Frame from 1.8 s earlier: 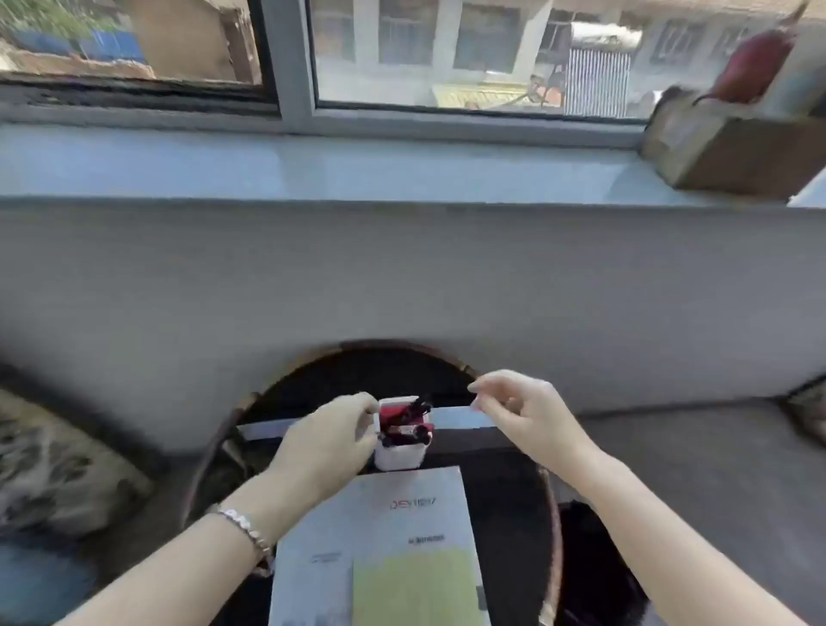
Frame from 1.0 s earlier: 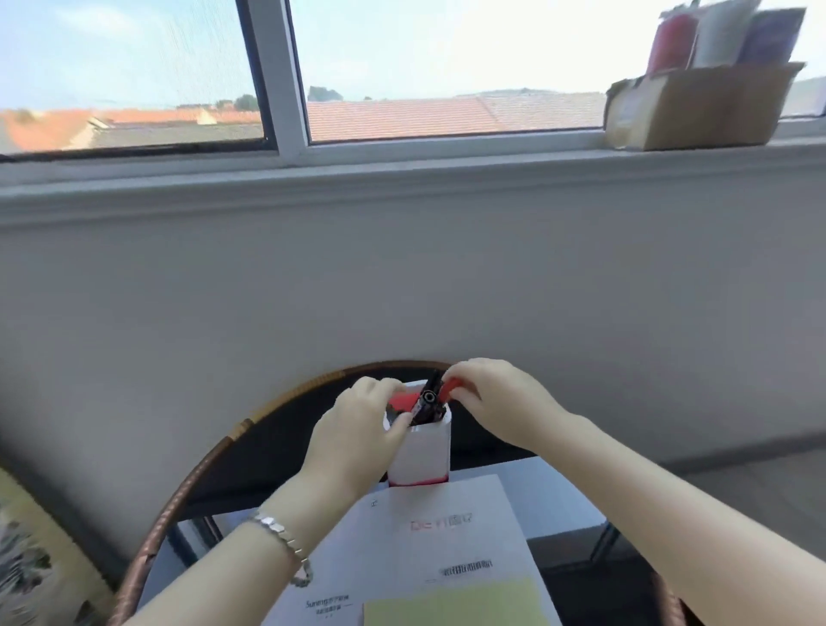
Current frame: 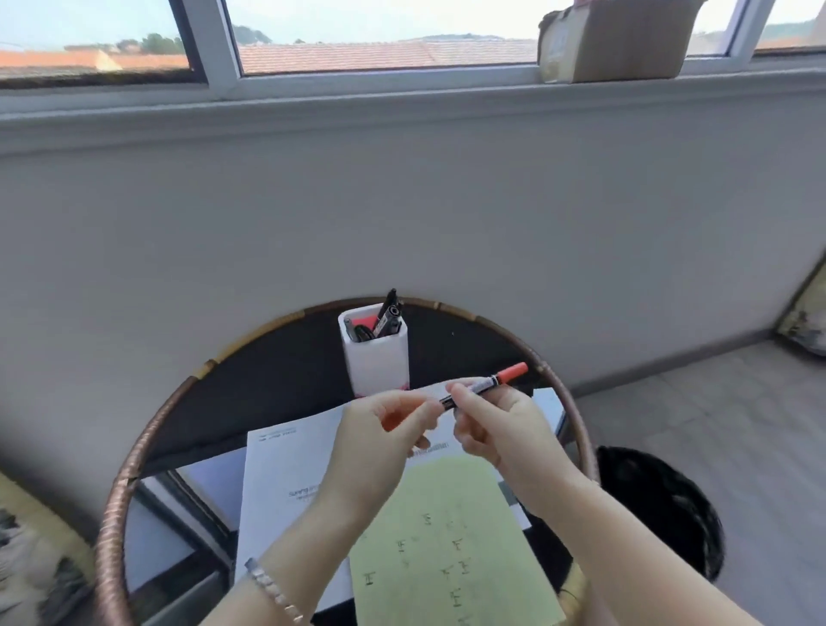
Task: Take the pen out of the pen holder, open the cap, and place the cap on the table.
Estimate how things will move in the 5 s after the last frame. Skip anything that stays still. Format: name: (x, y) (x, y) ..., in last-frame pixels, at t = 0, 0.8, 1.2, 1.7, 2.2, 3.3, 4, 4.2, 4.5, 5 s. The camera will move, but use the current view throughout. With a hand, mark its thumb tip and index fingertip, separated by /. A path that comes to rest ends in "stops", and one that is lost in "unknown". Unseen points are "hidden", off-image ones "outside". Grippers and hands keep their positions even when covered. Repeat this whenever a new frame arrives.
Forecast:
red marker: (484, 385) (533, 363) (554, 405) (554, 408) hidden (538, 372) stops
red marker cap: hidden hidden (491, 408) hidden hidden hidden (546, 423) stops
thin black pen: hidden hidden hidden hidden hidden (408, 328) (495, 361) (504, 363) (534, 382) (528, 403)
black pen cap: hidden hidden hidden hidden hidden (369, 319) (432, 386) (447, 403) (415, 409) (488, 411)
left hand: (436, 400)/(449, 409) (503, 385)/(518, 403) (492, 402)/(493, 401) (547, 394)/(529, 395) (365, 360)/(373, 355) (415, 343)/(405, 335) (468, 399)/(463, 422) (474, 401)/(476, 418) (404, 420)/(416, 415) (488, 415)/(483, 414)
right hand: (448, 387)/(442, 394) (506, 367)/(502, 384) (538, 402)/(555, 397) (548, 392)/(552, 393) (398, 315)/(405, 307) (431, 347)/(437, 332) (461, 384)/(463, 402) (470, 390)/(464, 404) (518, 379)/(520, 391) (512, 397)/(518, 386)

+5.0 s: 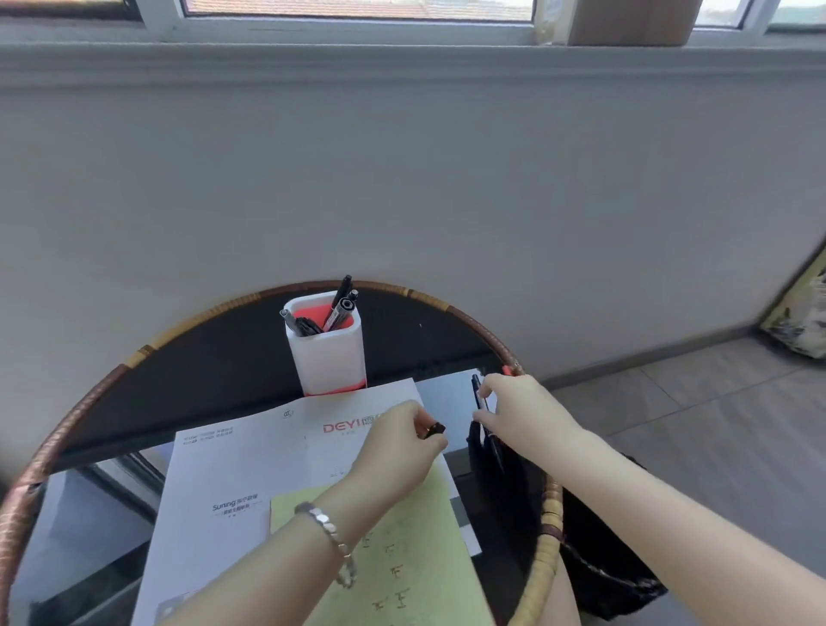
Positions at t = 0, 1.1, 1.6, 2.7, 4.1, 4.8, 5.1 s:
thin black pen: (485, 416) hidden (484, 453) (484, 453) (484, 453) (485, 418) (477, 446)
black pen cap: (434, 430) (357, 461) stops
thin black pen: hidden hidden hidden (276, 444) (404, 409) (436, 431) (436, 431)
black pen cap: hidden hidden hidden (360, 417) (329, 451) (422, 446) (452, 445)
left hand: (445, 424)/(440, 422) (239, 398)/(252, 391) (261, 379)/(275, 369) (377, 422)/(378, 401) (331, 443)/(337, 437) (458, 419)/(442, 427) (434, 399)/(426, 392)
right hand: (475, 402)/(482, 389) (300, 321)/(301, 324) (313, 317)/(316, 302) (353, 400)/(353, 432) (431, 404)/(444, 384) (480, 401)/(480, 396) (459, 384)/(455, 379)

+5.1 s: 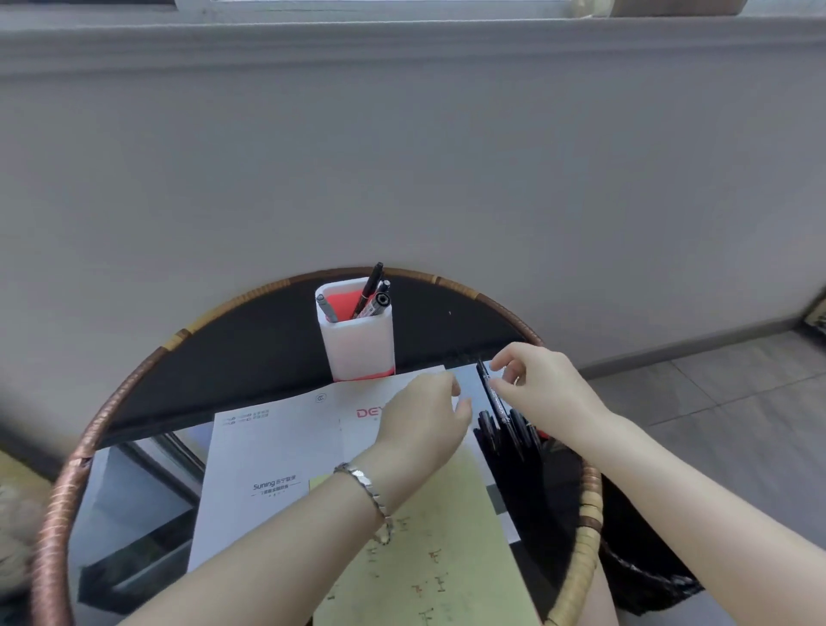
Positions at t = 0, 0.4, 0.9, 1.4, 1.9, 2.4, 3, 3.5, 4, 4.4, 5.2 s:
thick silver marker: (377, 303) (380, 300) (395, 301) (450, 369) (462, 390) (458, 396) (481, 401) (476, 416) stops
wide black marker cap: hidden hidden (316, 344) (321, 382) (324, 413) (327, 440) (453, 403) (449, 413) stops
thin black pen: hidden hidden hidden (375, 309) (375, 309) (375, 309) (375, 309) (375, 309) (370, 286) (385, 362) (438, 394)
left hand: (469, 387)/(459, 379) (307, 376)/(319, 369) (379, 348)/(351, 289) (416, 420)/(425, 402) (439, 420)/(456, 423) (355, 415)/(348, 393) (462, 399)/(452, 412) (374, 382)/(372, 364) (349, 376)/(346, 338) (404, 369)/(406, 369) (406, 420)/(422, 449)
right hand: (494, 372)/(490, 367) (365, 301)/(387, 300) (433, 262)/(433, 273) (420, 362)/(436, 398) (429, 387)/(447, 428) (442, 403)/(465, 384) (477, 394)/(489, 394) (391, 316)/(402, 294) (390, 271)/(389, 272) (425, 348)/(437, 345) (408, 392)/(398, 422)

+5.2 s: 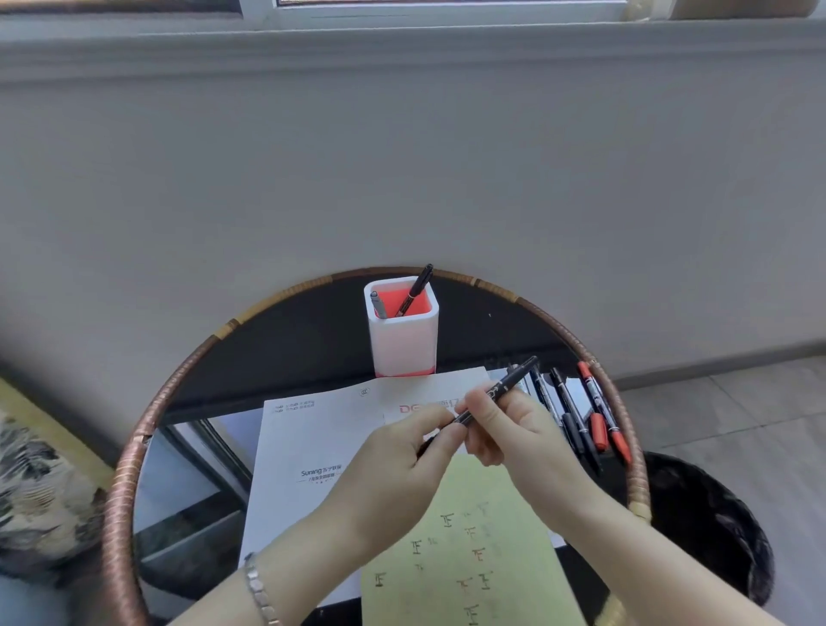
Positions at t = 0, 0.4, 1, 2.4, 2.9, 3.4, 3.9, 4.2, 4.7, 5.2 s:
thin black pen: (494, 392) (512, 353) (495, 404) (483, 395) stops
black pen cap: (429, 444) (374, 417) (429, 414) (483, 430) stops
grey pen: (378, 305) (378, 305) (378, 305) (460, 330) (483, 379) (485, 381) (458, 412) (476, 412) (463, 400) (463, 400)
grey pen cap: hidden hidden hidden (404, 359) (390, 383) (376, 406) (364, 427) (442, 411) (447, 428) (447, 428)
thin black pen: (414, 289) (414, 289) (414, 289) (414, 289) (414, 289) (414, 289) (414, 289) (414, 289) (413, 291) (433, 238)
left hand: (463, 417)/(478, 446) (377, 418)/(401, 404) (434, 408)/(436, 391) (413, 360)/(423, 343) (443, 410)/(438, 420) (337, 424)/(357, 409) (377, 418)/(372, 417) (448, 403)/(444, 408) (389, 391)/(390, 385) (362, 352)/(365, 340)
right hand: (464, 389)/(454, 418) (497, 332)/(499, 359) (478, 385)/(481, 373) (486, 298)/(476, 313) (456, 373)/(445, 402) (475, 354)/(474, 368) (438, 389)/(460, 360) (458, 379)/(472, 368) (421, 279)/(439, 266) (457, 209)/(453, 209)

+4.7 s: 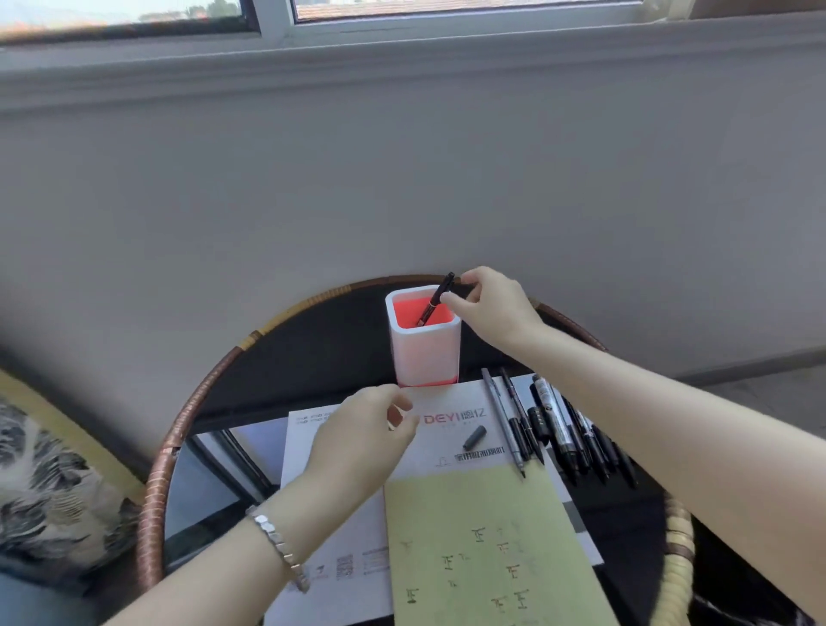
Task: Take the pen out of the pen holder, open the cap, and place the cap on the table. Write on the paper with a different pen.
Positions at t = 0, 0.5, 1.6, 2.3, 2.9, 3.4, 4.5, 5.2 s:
thin black pen: (435, 299) (458, 246) (510, 426) (538, 453) (465, 491) (468, 508) (460, 483) (452, 483)
black pen cap: hidden hidden (464, 455) (383, 448) (351, 477) stops
yellow paper sheet: (488, 550) (488, 550) (488, 550) (488, 550) (479, 602) outside (503, 616) (503, 616)
left hand: (415, 402)/(415, 395) (388, 363)/(392, 351) (473, 447)/(495, 454) (369, 458)/(382, 397) (388, 522)/(377, 458) (426, 607)/(432, 564) outside/(433, 570) outside/(429, 571)
right hand: (443, 288)/(460, 274) (484, 217)/(481, 217) (464, 402)/(477, 452) (510, 429)/(483, 438) (445, 504)/(425, 480) (446, 532)/(432, 508) (415, 470)/(436, 505) (410, 479)/(425, 506)

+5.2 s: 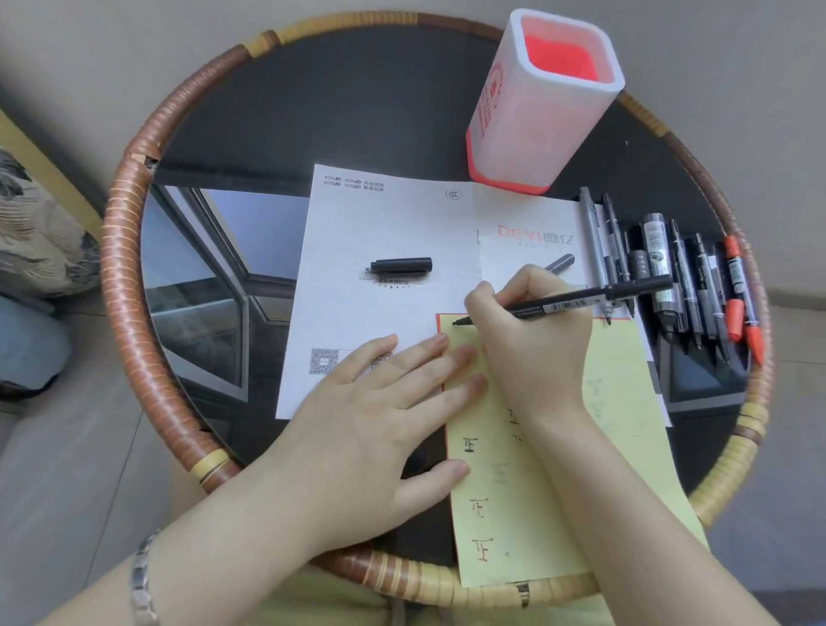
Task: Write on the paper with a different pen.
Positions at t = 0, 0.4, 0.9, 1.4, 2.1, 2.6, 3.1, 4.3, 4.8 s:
grey pen: (595, 249) (595, 249) (595, 249) (595, 249) (595, 249) (595, 249) (595, 249) (595, 249) (571, 248)
thin black pen: (564, 302) (569, 302) (567, 302) (565, 302) (573, 300) (648, 287) (436, 223) (424, 237) (424, 237)
right hand: (479, 287)/(503, 321) (485, 287)/(507, 318) (483, 295)/(510, 323) (479, 293)/(506, 325) (488, 303)/(515, 327) (566, 219)/(564, 239) (470, 248)/(425, 233) (592, 225)/(597, 228) (556, 235)/(607, 231)

